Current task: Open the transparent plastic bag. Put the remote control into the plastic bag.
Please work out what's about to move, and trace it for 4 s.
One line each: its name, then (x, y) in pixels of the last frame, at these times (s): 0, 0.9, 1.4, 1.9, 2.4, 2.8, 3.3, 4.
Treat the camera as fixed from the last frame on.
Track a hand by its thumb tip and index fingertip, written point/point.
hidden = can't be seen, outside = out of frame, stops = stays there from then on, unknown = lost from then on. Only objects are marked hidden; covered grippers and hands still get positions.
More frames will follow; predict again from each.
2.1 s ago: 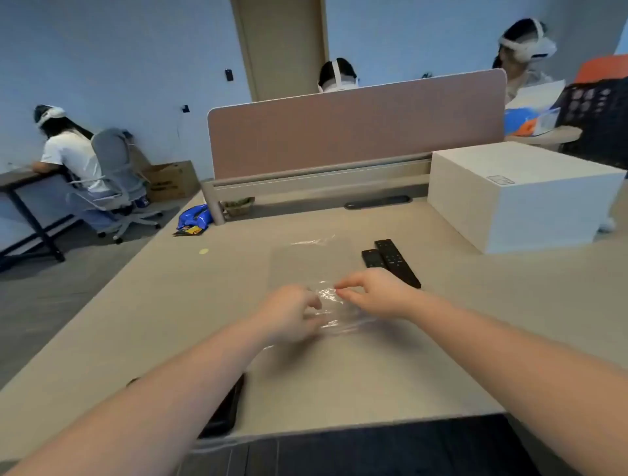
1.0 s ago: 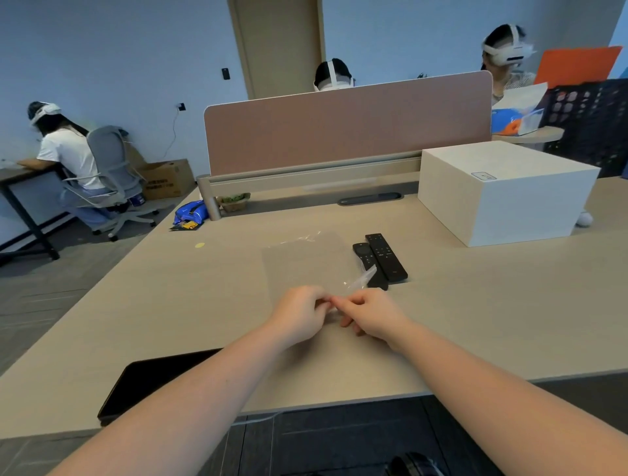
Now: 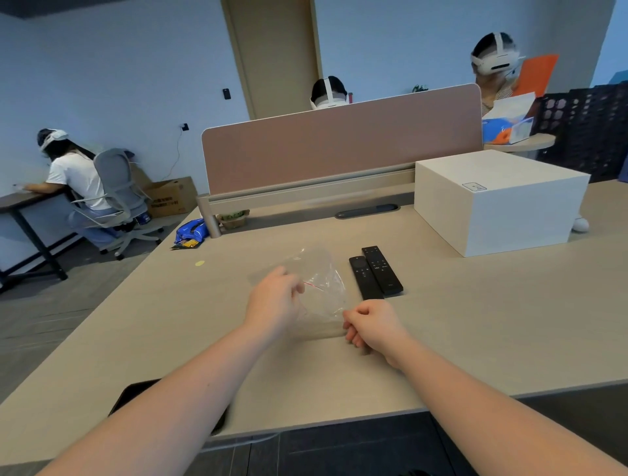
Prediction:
transparent plastic bag: (309, 292) (292, 295) (301, 292) (298, 293) (304, 277) (309, 275) (307, 276) (308, 285)
shorter black remote control: (365, 278) (365, 278) (362, 277) (347, 257) (332, 295) (320, 307) (289, 280) (279, 278)
left hand: (290, 285)/(301, 283) (266, 288)/(279, 278) (293, 301)/(287, 297) (267, 284)/(272, 287) (297, 277)/(301, 280) (317, 289)/(318, 293) (308, 291)/(310, 299) (301, 288)/(303, 292)
right hand: (347, 312)/(346, 329) (377, 291)/(382, 297) (376, 294)/(383, 290) (365, 269)/(376, 257) (343, 306)/(350, 292) (311, 320)/(322, 302) (315, 314)/(310, 310) (373, 291)/(362, 282)

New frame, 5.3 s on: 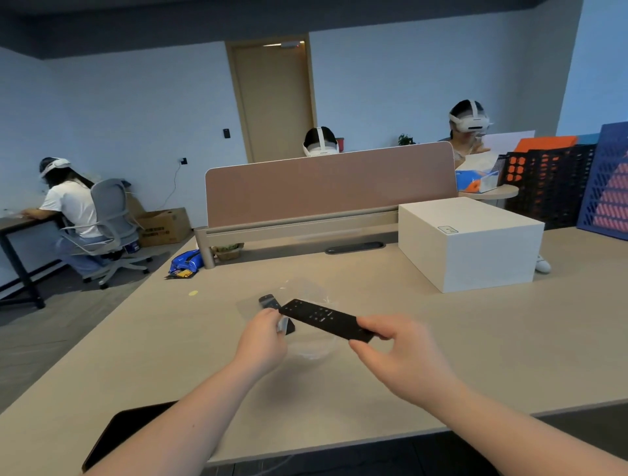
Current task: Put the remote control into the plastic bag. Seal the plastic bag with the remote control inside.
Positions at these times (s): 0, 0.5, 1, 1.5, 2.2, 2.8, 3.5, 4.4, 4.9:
transparent plastic bag: (299, 326) (292, 312) (288, 307) (287, 307) (289, 319) (289, 319) (284, 315) stops
longer black remote control: (327, 320) (319, 327) (299, 317) (294, 308) stops
left hand: (277, 326)/(286, 317) (276, 327)/(289, 306) (280, 325)/(291, 302) (283, 325)/(292, 305) (294, 371)/(289, 352) (234, 408)/(247, 381) (254, 377)/(251, 370) (240, 390)/(246, 379) (234, 407)/(243, 388)
right hand: (352, 338)/(349, 314) (334, 338)/(338, 343) (316, 339)/(314, 336) (320, 336)/(313, 335) (359, 326)/(340, 298) (351, 330)/(335, 319) (287, 351)/(295, 360) (300, 369)/(289, 367) (331, 356)/(320, 359)

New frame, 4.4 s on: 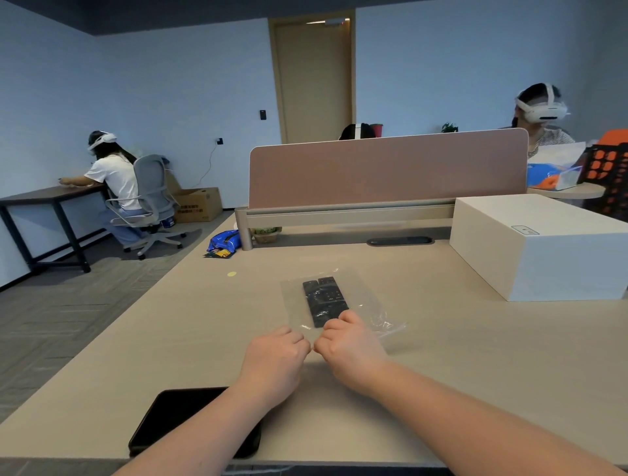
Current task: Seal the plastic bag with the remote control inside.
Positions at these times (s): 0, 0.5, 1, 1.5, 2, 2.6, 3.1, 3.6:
transparent plastic bag: (334, 307) (334, 310) (341, 315) (344, 317) (348, 322) (347, 314) (396, 288) (430, 268)
shorter black remote control: (315, 304) (315, 304) (315, 304) (315, 304) (315, 304) (328, 300) (383, 274) (421, 258)
longer black remote control: (334, 298) (334, 298) (334, 298) (334, 298) (334, 298) (346, 301) (397, 276) (434, 260)
left hand: (283, 384)/(291, 374) (277, 402)/(289, 383) (296, 353)/(307, 353) (298, 354)/(308, 354) (309, 319)/(301, 315) (340, 324)/(322, 301) (392, 295)/(374, 277) (428, 277)/(411, 259)
right hand: (348, 369)/(337, 366) (382, 360)/(371, 361) (423, 373)/(413, 361) (427, 347)/(408, 342) (434, 325)/(417, 313) (378, 312)/(373, 298) (431, 285)/(424, 279) (479, 274)/(471, 270)

